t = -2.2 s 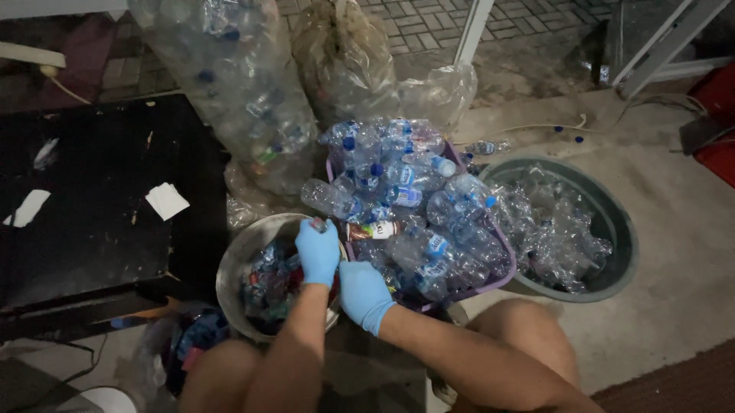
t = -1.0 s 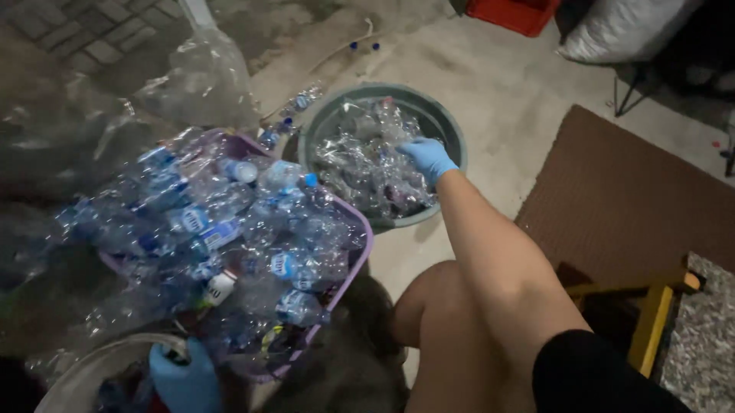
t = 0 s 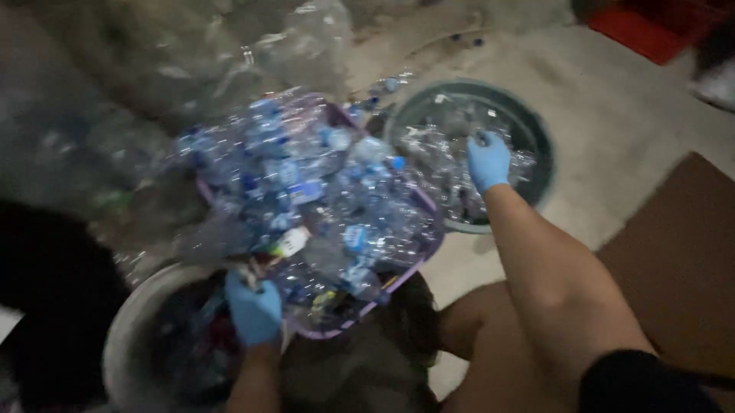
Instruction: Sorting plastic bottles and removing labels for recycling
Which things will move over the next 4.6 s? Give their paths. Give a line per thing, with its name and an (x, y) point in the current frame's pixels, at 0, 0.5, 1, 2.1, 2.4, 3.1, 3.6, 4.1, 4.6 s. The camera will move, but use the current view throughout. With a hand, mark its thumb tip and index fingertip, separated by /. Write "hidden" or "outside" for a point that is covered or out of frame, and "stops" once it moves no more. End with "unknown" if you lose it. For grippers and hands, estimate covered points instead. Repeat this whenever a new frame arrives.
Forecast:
white Milku bottle: (284, 248) (274, 257) (284, 253) (177, 292) (181, 287) (195, 289) (207, 295) (217, 291) (225, 261)
brown bottle cap: hidden hidden hidden (131, 294) (138, 279) (130, 302) (134, 314) (138, 330) outside
left hand: (261, 287)/(251, 274) (255, 289)/(234, 277) (254, 290)/(231, 281) (166, 369)/(153, 331) (153, 379)/(114, 342) (124, 308)/(127, 280) (117, 347)/(110, 303) (129, 323)/(135, 308) outside
right hand: (471, 142)/(478, 136) (294, 248)/(284, 238) (298, 252)/(292, 236) (128, 392)/(130, 352) (122, 366)/(130, 331) (191, 342)/(186, 316) (212, 348)/(212, 323) (221, 330)/(216, 302) (223, 313)/(210, 271)

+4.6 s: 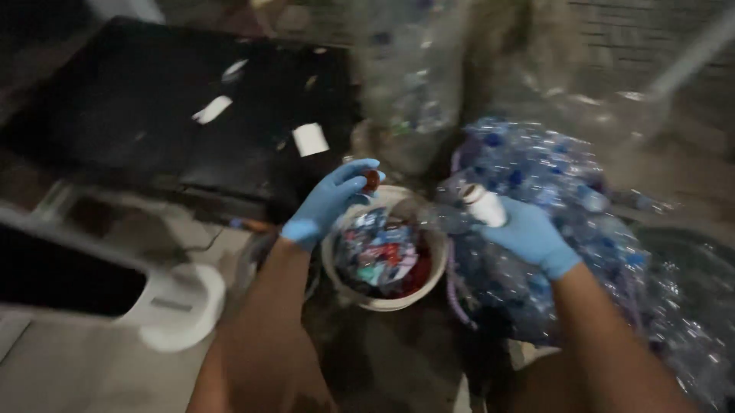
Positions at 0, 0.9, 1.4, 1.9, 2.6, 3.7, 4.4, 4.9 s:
white Milku bottle: (488, 210) (464, 212) (438, 218) (469, 253) (516, 248) (451, 198) (447, 196) (442, 195)
dark-handled scissors: hidden hidden hidden hidden hidden (492, 294) (529, 289) (521, 289)
left hand: (366, 183)/(377, 164) (263, 254)/(258, 255) (346, 207)/(340, 192) (483, 236)/(485, 219) (537, 228)/(536, 212) (463, 186)/(470, 181) (455, 179)/(458, 188) (450, 176)/(453, 184)
right hand: (483, 236)/(490, 207) (458, 229)/(471, 224) (425, 244)/(430, 237) (454, 283)/(450, 242) (501, 276)/(498, 264) (502, 314)/(510, 304) (538, 295)/(503, 286) (525, 296)/(501, 292)

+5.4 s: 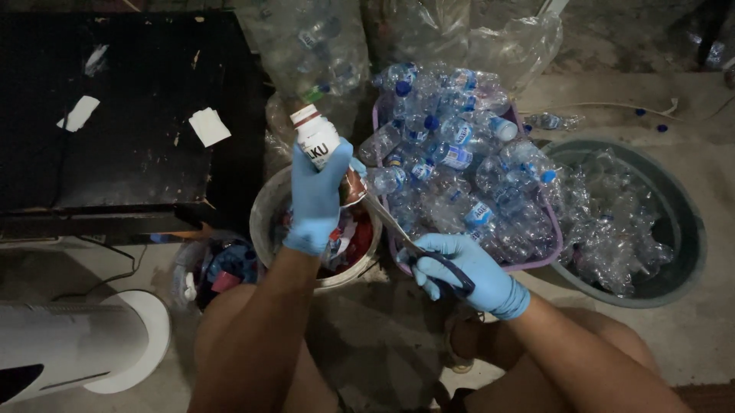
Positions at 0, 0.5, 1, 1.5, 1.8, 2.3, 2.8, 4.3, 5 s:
white Milku bottle: (327, 155) (334, 158) (327, 156) (320, 155) (314, 151) (317, 154) (320, 155) (413, 193) (447, 171)
dark-handled scissors: (419, 250) (417, 253) (415, 255) (420, 250) (435, 242) (412, 247) (410, 247) hidden hidden
left hand: (348, 145)/(332, 138) (361, 166)/(341, 134) (358, 158)/(327, 127) (338, 144)/(327, 136) (337, 144)/(310, 124) (341, 147)/(318, 129) (347, 149)/(319, 130) (431, 189)/(393, 150) (429, 223)/(429, 214)
right hand: (421, 258)/(412, 259) (417, 259)/(414, 263) (412, 267)/(413, 269) (416, 264)/(415, 256) (438, 254)/(447, 247) (426, 262)/(428, 262) (422, 262)/(427, 263) (420, 203)/(411, 199) (445, 186)/(436, 181)

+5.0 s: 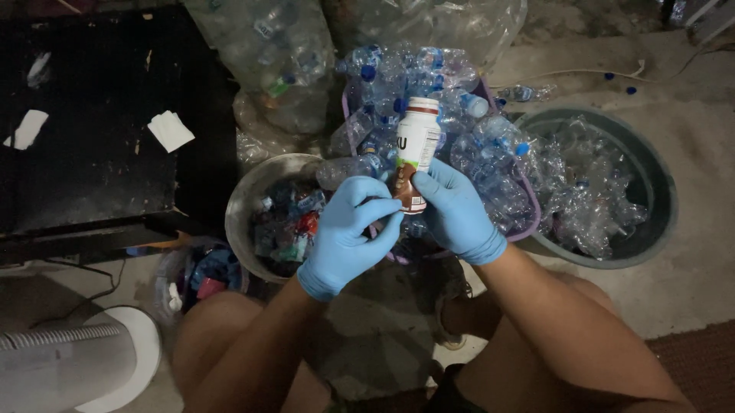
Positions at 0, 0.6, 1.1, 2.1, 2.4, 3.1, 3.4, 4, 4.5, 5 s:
white Milku bottle: (415, 155) (417, 156) (424, 151) (423, 151) (405, 155) (413, 152) (413, 153) (415, 153) (427, 166) (429, 169)
left hand: (401, 211)/(398, 202) (390, 200)/(390, 199) (401, 203)/(401, 199) (396, 206)/(395, 202) (392, 206)/(390, 209) (412, 204)/(396, 190) (400, 197)/(392, 199) (390, 191)/(382, 197) (414, 211)/(413, 210) (402, 197)/(395, 200)
right hand: (415, 171)/(406, 166) (416, 173)/(407, 166) (420, 169)/(410, 166) (416, 174)/(412, 161) (401, 179)/(401, 151) (409, 175)/(405, 160) (406, 183)/(406, 161) (406, 177)/(401, 159) (405, 175)/(406, 180) (415, 170)/(412, 179)

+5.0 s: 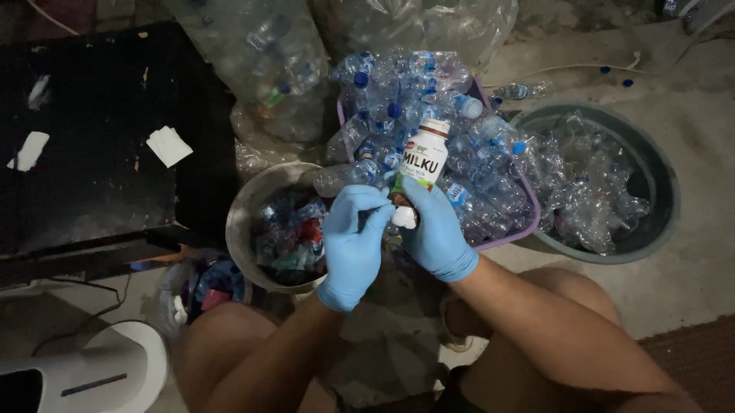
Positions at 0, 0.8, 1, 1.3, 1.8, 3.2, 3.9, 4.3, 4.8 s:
white Milku bottle: (419, 172) (419, 178) (404, 168) (405, 168) (404, 167) (403, 174) (400, 179) (406, 174) (399, 183)
left hand: (394, 200)/(387, 203) (370, 189)/(365, 194) (375, 198)/(366, 196) (424, 224)/(383, 192) (383, 200)/(383, 194) (353, 198)/(360, 188) (385, 224)/(387, 206) (407, 231)/(388, 189) (394, 213)/(391, 209)
right hand: (406, 174)/(404, 183) (406, 181)/(402, 182) (396, 179)/(396, 167) (400, 181)/(402, 160) (396, 184)/(397, 166) (406, 172)/(398, 170) (392, 197)/(399, 168) (408, 184)/(402, 171) (391, 188)/(388, 174)

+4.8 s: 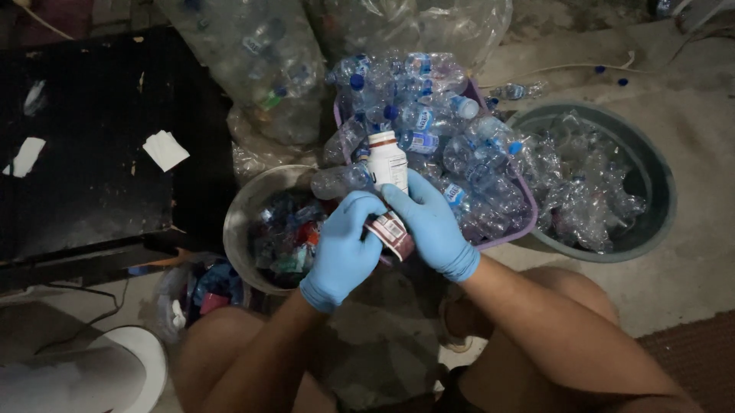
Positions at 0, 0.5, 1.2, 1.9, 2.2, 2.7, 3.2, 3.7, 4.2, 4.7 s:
left hand: (386, 214)/(383, 209) (382, 209)/(370, 212) (389, 238)/(381, 222) (374, 214)/(375, 207) (396, 240)/(378, 210) (398, 219)/(377, 222) (407, 223)/(376, 206) (394, 217)/(380, 216) (375, 237)/(361, 218) (395, 219)/(379, 224)
right hand: (382, 189)/(379, 175) (392, 187)/(384, 180) (383, 189)/(381, 193) (385, 194)/(388, 185) (397, 191)/(394, 184) (379, 203)/(379, 174) (392, 189)/(384, 179) (382, 188)/(376, 191) (400, 189)/(389, 192) (381, 198)/(385, 164)

